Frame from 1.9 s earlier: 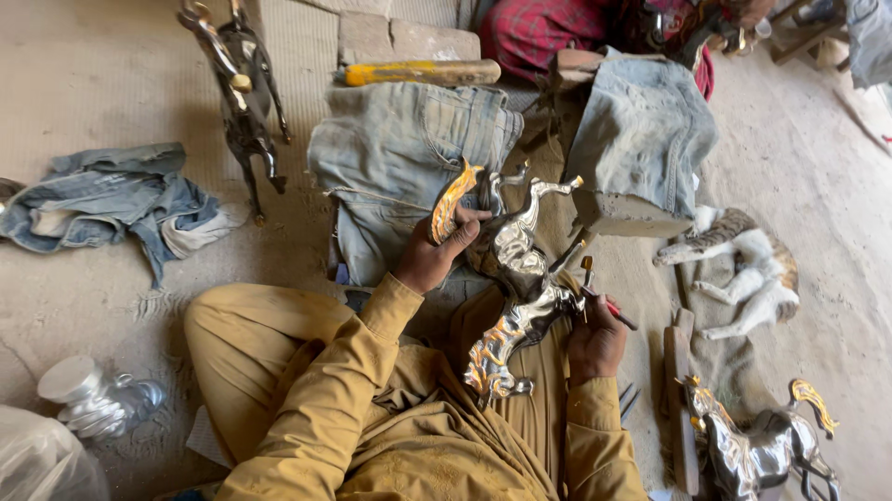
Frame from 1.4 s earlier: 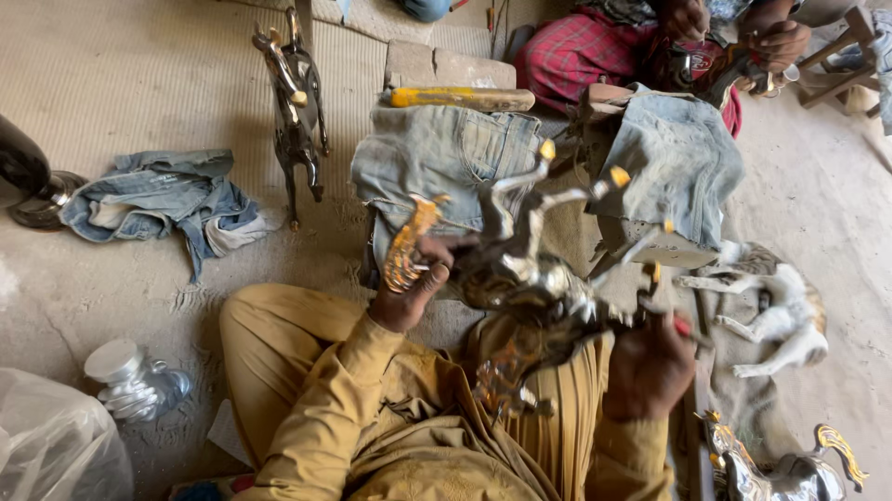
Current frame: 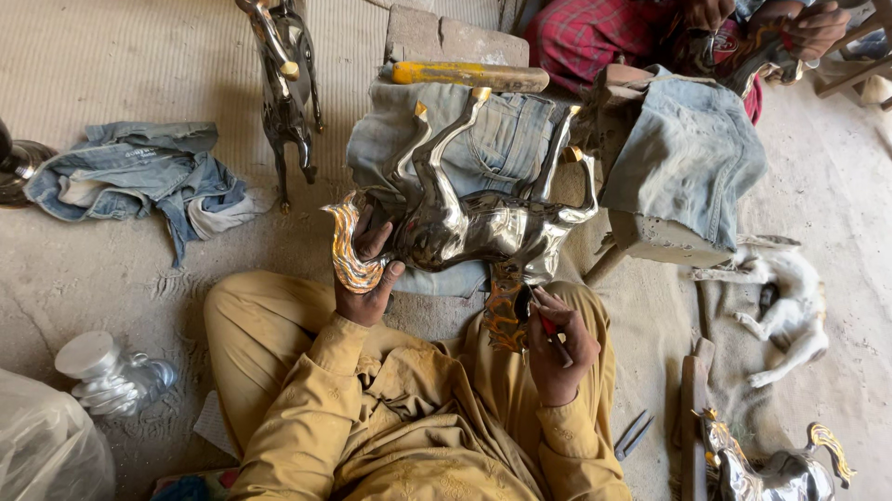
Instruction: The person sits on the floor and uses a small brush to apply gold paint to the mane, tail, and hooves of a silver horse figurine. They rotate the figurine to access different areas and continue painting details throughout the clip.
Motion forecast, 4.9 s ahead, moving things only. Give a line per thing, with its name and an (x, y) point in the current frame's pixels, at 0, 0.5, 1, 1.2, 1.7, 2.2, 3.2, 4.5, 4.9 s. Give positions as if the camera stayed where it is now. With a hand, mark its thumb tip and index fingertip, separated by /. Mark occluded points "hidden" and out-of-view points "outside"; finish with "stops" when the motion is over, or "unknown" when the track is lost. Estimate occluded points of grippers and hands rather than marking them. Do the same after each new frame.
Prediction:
left hand: (401, 265)/(385, 225) (401, 269)/(394, 250) (399, 268)/(390, 253) (400, 269)/(389, 252) (399, 264)/(388, 249) stops
right hand: (536, 308)/(545, 316) (538, 303)/(545, 306) (534, 309)/(542, 315) (532, 313)/(538, 318) (527, 320)/(535, 323) (527, 331)/(529, 328) (541, 305)/(546, 305) (532, 321)/(537, 320) (532, 329)/(534, 327)

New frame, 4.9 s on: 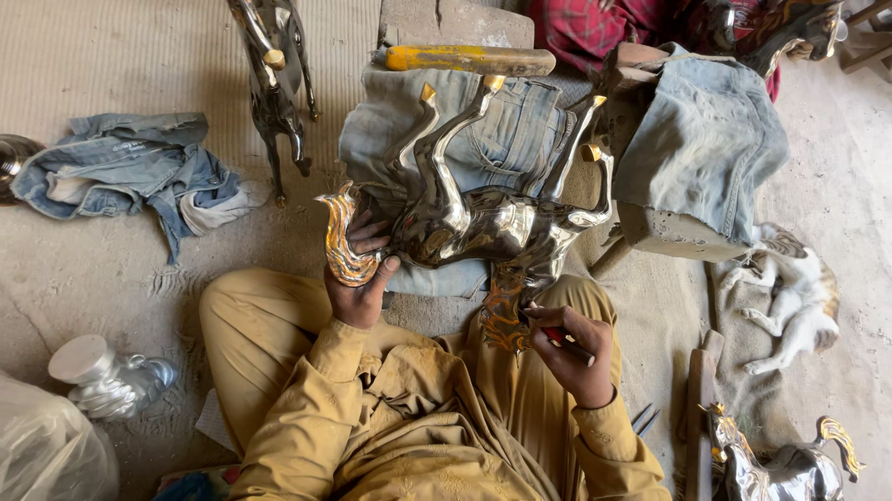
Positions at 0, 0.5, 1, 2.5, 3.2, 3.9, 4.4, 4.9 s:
silver horse figurine with gold mane and tail: (491, 227) (485, 222) (540, 244) (451, 247) (448, 243) (452, 239) (490, 185) (500, 181)
small red-handled brush tool: (557, 337) (592, 316) (590, 304) hidden (538, 327) (531, 332) (600, 302) (552, 237)
left hand: (397, 259)/(384, 239) (398, 260)/(382, 226) (503, 325)/(487, 311) (562, 184)/(538, 166) (516, 113)/(491, 109) (546, 98)/(503, 110) (564, 21)/(520, 61) (567, 24)/(524, 59)
right hand: (536, 328)/(538, 326) (584, 292)/(587, 298) (594, 299)/(600, 295) (517, 310)/(512, 312) (529, 303)/(525, 305) (520, 310)/(497, 312) (583, 282)/(563, 283) (523, 231)/(527, 224)

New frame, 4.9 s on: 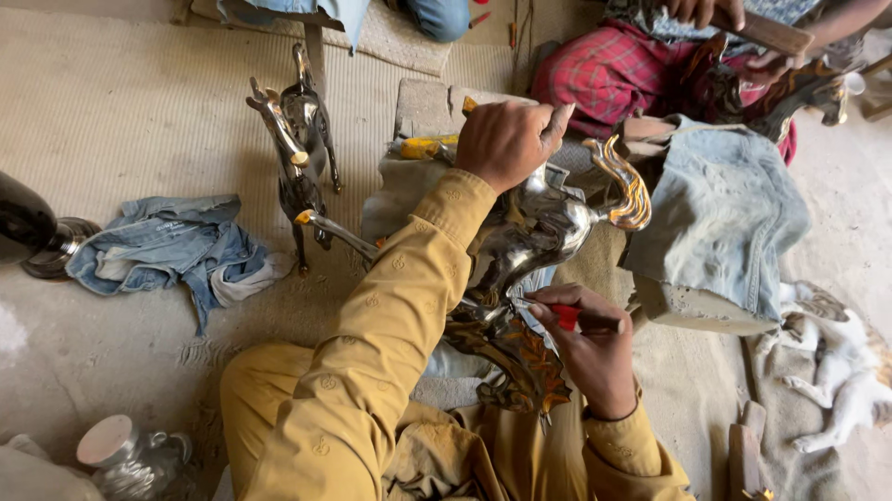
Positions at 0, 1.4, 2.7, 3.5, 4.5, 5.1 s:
small red-handled brush tool: (566, 316) (566, 323) (588, 340) (564, 358) (543, 375) (564, 354)
left hand: (572, 111)/(532, 142) (577, 110)/(545, 136) (582, 106)/(547, 135) (590, 109)/(559, 135) stops
right hand: (536, 310)/(540, 302) (530, 315)/(541, 311) (543, 320)/(554, 320) (540, 332)/(551, 343) (521, 362)/(531, 361) (538, 332)/(550, 340)

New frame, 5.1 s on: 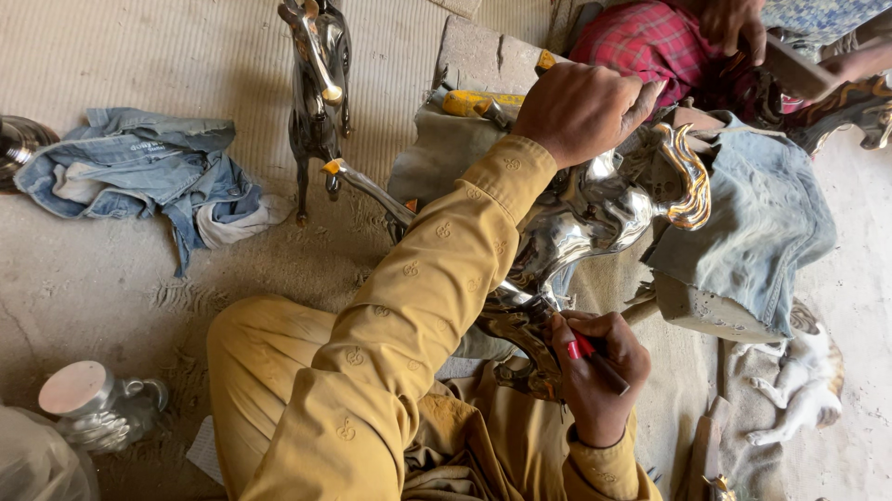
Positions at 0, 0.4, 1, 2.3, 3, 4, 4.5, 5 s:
small red-handled brush tool: (585, 349) (577, 354) (560, 365) (575, 344) (583, 349) (598, 377) (563, 353) (573, 346)
right hand: (560, 323)/(572, 334) (557, 332)/(564, 340) (542, 350)/(550, 348) (562, 342)/(557, 327) (583, 354)/(559, 330) (585, 372)/(573, 360) (539, 338)/(552, 332) (556, 343)/(560, 328)

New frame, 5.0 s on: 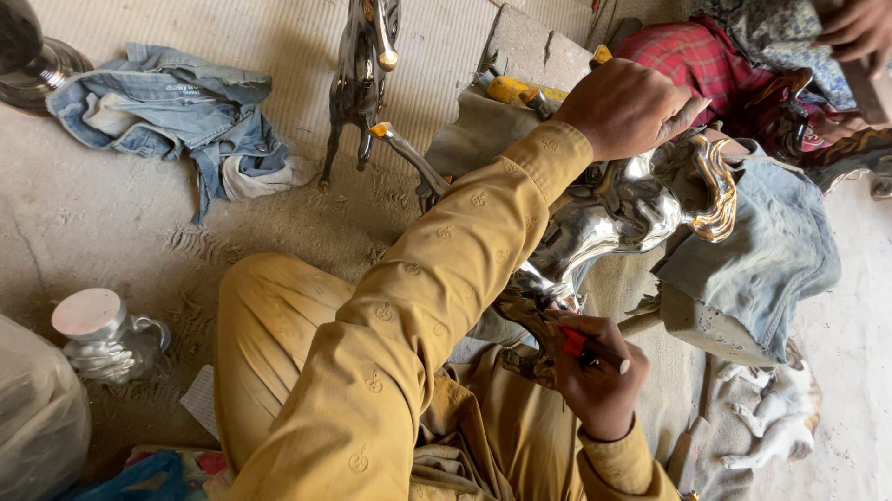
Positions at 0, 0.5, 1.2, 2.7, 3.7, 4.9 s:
small red-handled brush tool: (578, 342) (584, 335) (587, 355) (614, 432) (547, 409) (573, 439)
left hand: (703, 103)/(657, 120) (704, 104)/(660, 117) (704, 106)/(659, 118) (703, 105)/(649, 118) (696, 106)/(640, 118) (686, 99)/(635, 114)
right hand: (562, 337)/(568, 323) (576, 342)/(568, 319) (585, 362)/(571, 334) (596, 402)/(610, 405) (548, 381)/(551, 388) (558, 419)/(574, 405)

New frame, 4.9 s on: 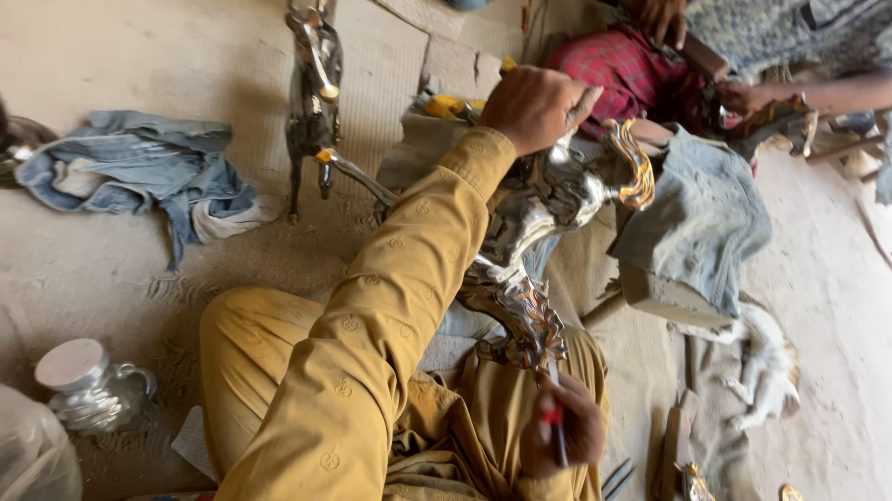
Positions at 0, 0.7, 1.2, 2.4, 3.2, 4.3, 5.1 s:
silver horse figurine with gold mane and tail: (521, 223) (505, 221) (491, 223) (404, 317) (401, 321) (401, 327) (395, 327)
small red-handled brush tool: (555, 415) (505, 370) (575, 372) (533, 278) (530, 279) (536, 307) (540, 351)
left hand: (601, 92)/(563, 111) (577, 99)/(544, 113) (539, 37)/(500, 70) (333, 343)/(319, 329) (334, 351)/(321, 342) (328, 355)/(316, 344) (325, 355)/(313, 344)
right hand: (539, 398)/(552, 383) (489, 356)/(476, 363) (560, 341)/(549, 340) (513, 276)/(513, 265) (505, 267)/(516, 272) (510, 308)/(512, 312) (514, 348)/(519, 349)

